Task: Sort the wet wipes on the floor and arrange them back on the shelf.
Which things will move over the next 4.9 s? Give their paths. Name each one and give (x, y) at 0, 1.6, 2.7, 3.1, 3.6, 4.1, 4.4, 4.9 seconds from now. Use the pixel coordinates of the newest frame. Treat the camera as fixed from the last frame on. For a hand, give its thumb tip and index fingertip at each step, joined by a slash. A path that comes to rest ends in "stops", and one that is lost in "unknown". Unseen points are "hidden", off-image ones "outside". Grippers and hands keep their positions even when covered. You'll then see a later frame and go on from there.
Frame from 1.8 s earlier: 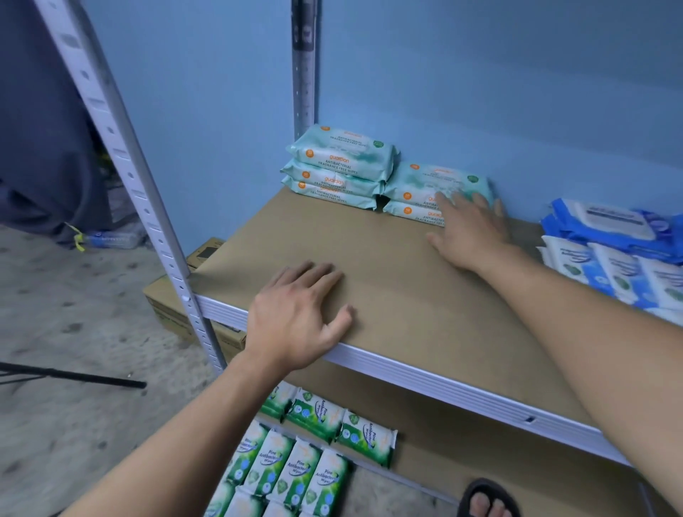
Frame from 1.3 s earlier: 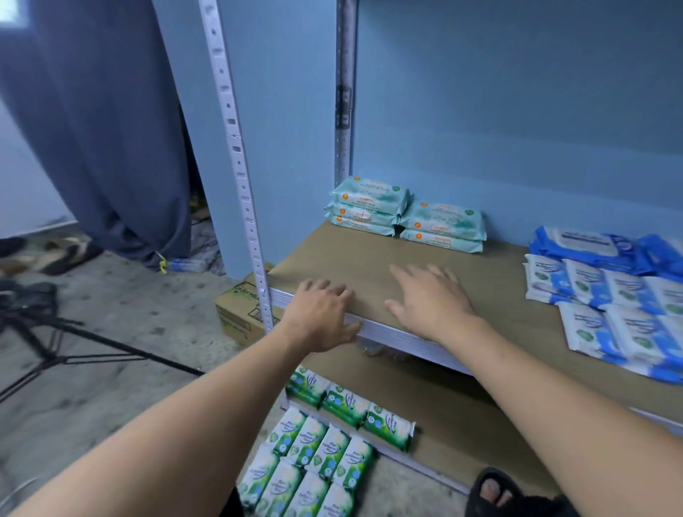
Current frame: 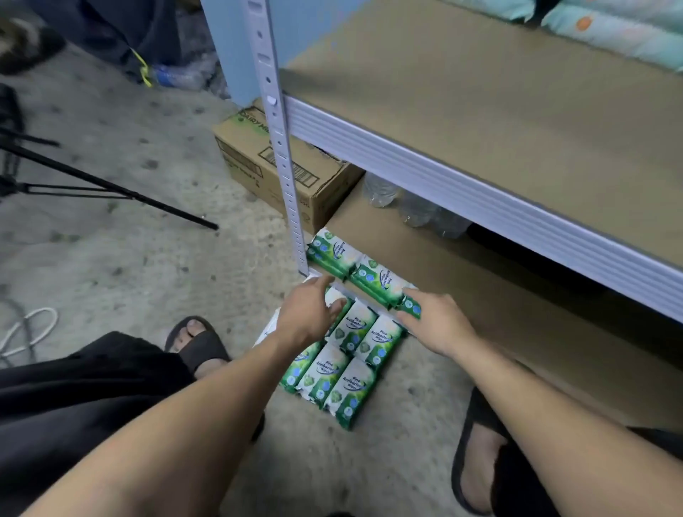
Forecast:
green and white wipe packs: (332, 254) (342, 259) (340, 270) (523, 172) outside outside outside outside
green and white wipe packs: (379, 280) (378, 274) (459, 303) outside outside outside outside outside
left hand: (342, 298)/(331, 277) (342, 259)/(336, 242) (361, 265)/(330, 248) (536, 161)/(453, 159) outside/(648, 154) outside (680, 181)/outside (673, 193)/(659, 160)
right hand: (397, 312)/(403, 289) (387, 286)/(395, 277) (466, 318)/(485, 305) outside outside outside outside outside

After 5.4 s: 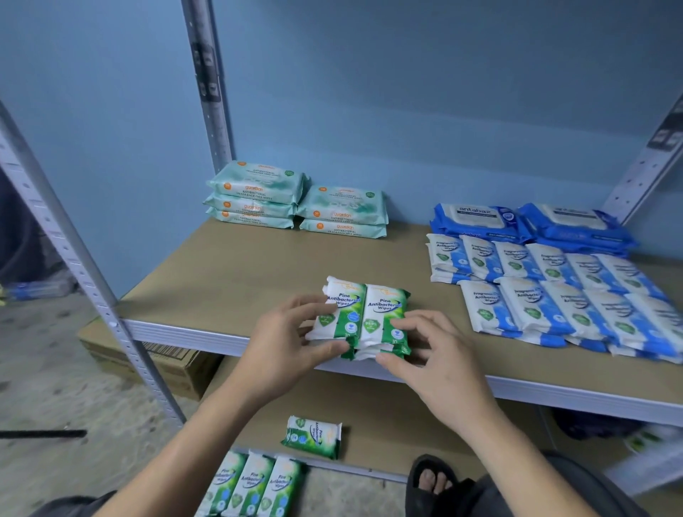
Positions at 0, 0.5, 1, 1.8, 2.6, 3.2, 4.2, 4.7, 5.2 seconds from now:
green and white wipe packs: (340, 314) (323, 315) (250, 309) (214, 255) (219, 225) (209, 229) stops
green and white wipe packs: (383, 320) (366, 315) (295, 307) (244, 254) (245, 227) (244, 232) stops
green and white wipe packs: (222, 482) (222, 482) (222, 482) (222, 482) (222, 482) (222, 482) (222, 482) (222, 482) (200, 471)
left hand: (346, 345)/(340, 311) (321, 354)/(317, 310) (252, 341)/(246, 307) (203, 273)/(204, 248) (195, 241)/(208, 224) (190, 297)/(173, 272) (188, 500)/(174, 483) (191, 485)/(178, 481) (197, 484)/(180, 476)
right hand: (379, 358)/(390, 327) (364, 358)/(369, 327) (295, 344)/(298, 312) (240, 278)/(248, 259) (241, 249)/(247, 229) (211, 307)/(225, 282) (316, 479)/(324, 447) (318, 443)/(335, 443) (309, 446)/(327, 443)

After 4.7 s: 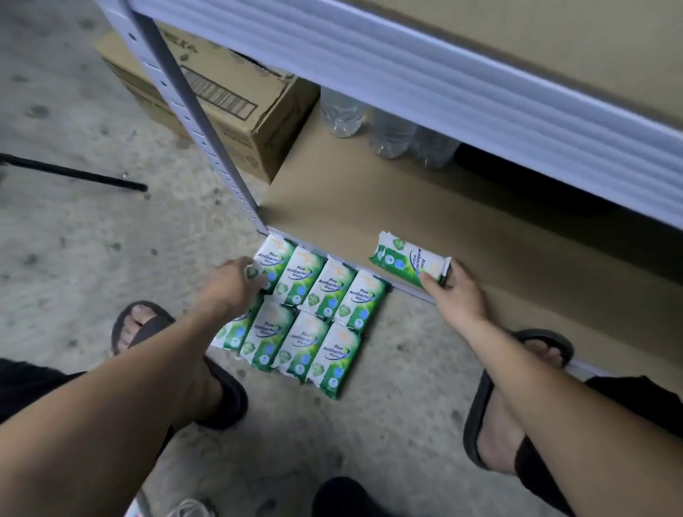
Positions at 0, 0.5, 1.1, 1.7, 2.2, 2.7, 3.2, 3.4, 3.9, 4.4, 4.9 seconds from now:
green and white wipe packs: (411, 260) (411, 261) (411, 252) (423, 253) (384, 274) (329, 270) outside outside outside outside outside
green and white wipe packs: (269, 260) (273, 259) (273, 259) (270, 257) (236, 277) (108, 269) outside outside outside hidden outside
left hand: (266, 274)/(251, 264) (271, 272)/(253, 259) (275, 274)/(265, 268) (268, 265)/(258, 259) (228, 279)/(215, 275) (88, 288)/(73, 282) outside outside outside unknown
right hand: (421, 274)/(435, 275) (405, 271)/(425, 273) (413, 259)/(425, 256) (427, 257)/(440, 252) (390, 279)/(403, 273) (353, 279)/(377, 237) outside outside outside outside outside

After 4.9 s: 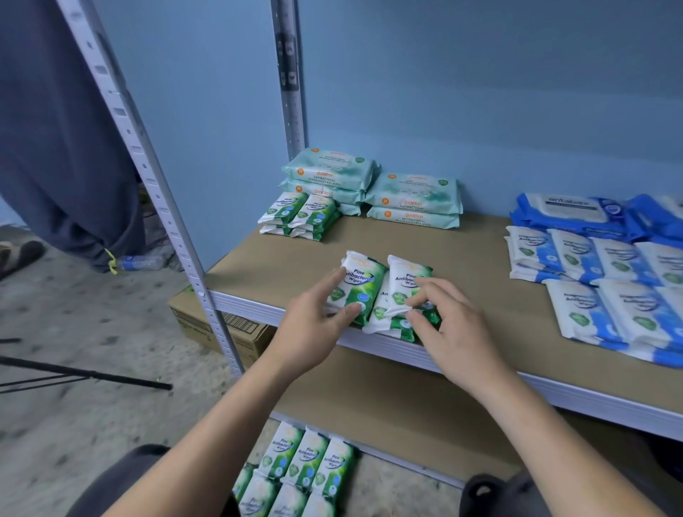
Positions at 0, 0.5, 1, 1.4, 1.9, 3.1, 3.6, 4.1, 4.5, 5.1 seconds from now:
green and white wipe packs: (402, 296) (394, 297) (382, 255) (366, 232) (367, 224) stops
green and white wipe packs: (357, 286) (356, 285) (348, 245) (340, 223) (339, 217) (335, 221) stops
left hand: (358, 304)/(346, 266) (348, 323)/(355, 290) (350, 269)/(347, 248) (341, 245)/(333, 233) (336, 242)/(338, 215) (226, 467)/(213, 440) (226, 505)/(215, 489) (227, 505)/(218, 491) (229, 503)/(221, 493) (230, 497)/(218, 486)
right hand: (412, 315)/(413, 314) (394, 336)/(388, 306) (379, 279)/(374, 256) (365, 252)/(362, 234) (362, 243)/(360, 222) (294, 472)/(300, 449) (324, 496)/(332, 465) (327, 478)/(349, 453) (325, 479)/(356, 453) (330, 476)/(359, 449)

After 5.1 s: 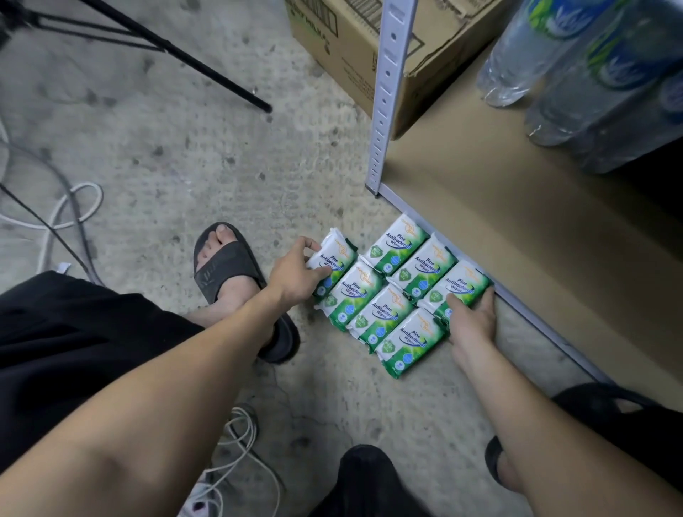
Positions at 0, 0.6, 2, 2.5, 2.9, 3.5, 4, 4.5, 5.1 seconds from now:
green and white wipe packs: (457, 290) (462, 291) outside hidden hidden hidden hidden hidden hidden
left hand: (331, 270)/(319, 253) (318, 263)/(306, 245) unknown
right hand: (445, 296)/(490, 283) (468, 308)/(469, 298) unknown

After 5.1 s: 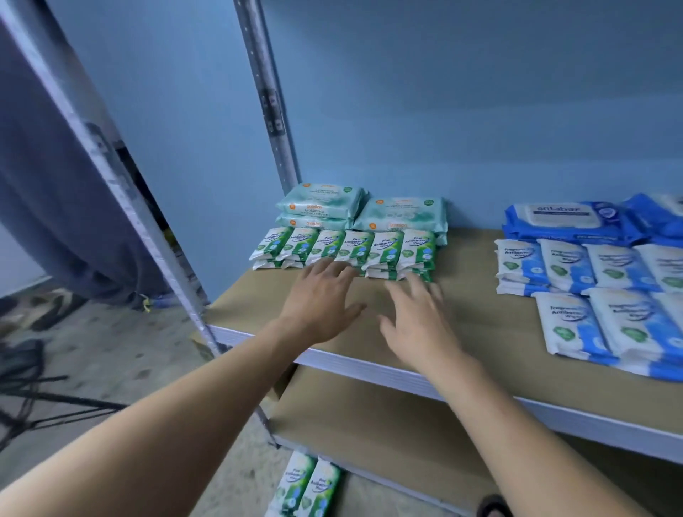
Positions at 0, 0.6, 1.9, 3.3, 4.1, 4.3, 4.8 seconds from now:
green and white wipe packs: hidden outside outside (224, 509) (232, 368) (302, 332) (346, 323)
green and white wipe packs: hidden outside outside (310, 515) (331, 366) (386, 335) (402, 332)
left hand: (366, 299)/(357, 267) (264, 456)/(256, 422) outside (224, 512)/(221, 493) (260, 345)/(251, 328) (315, 323)/(309, 315) (347, 315)/(344, 315)
right hand: (379, 316)/(387, 284) (300, 484)/(304, 444) outside outside/(321, 497) (354, 345)/(370, 313) (401, 321)/(423, 298) (410, 330)/(416, 303)

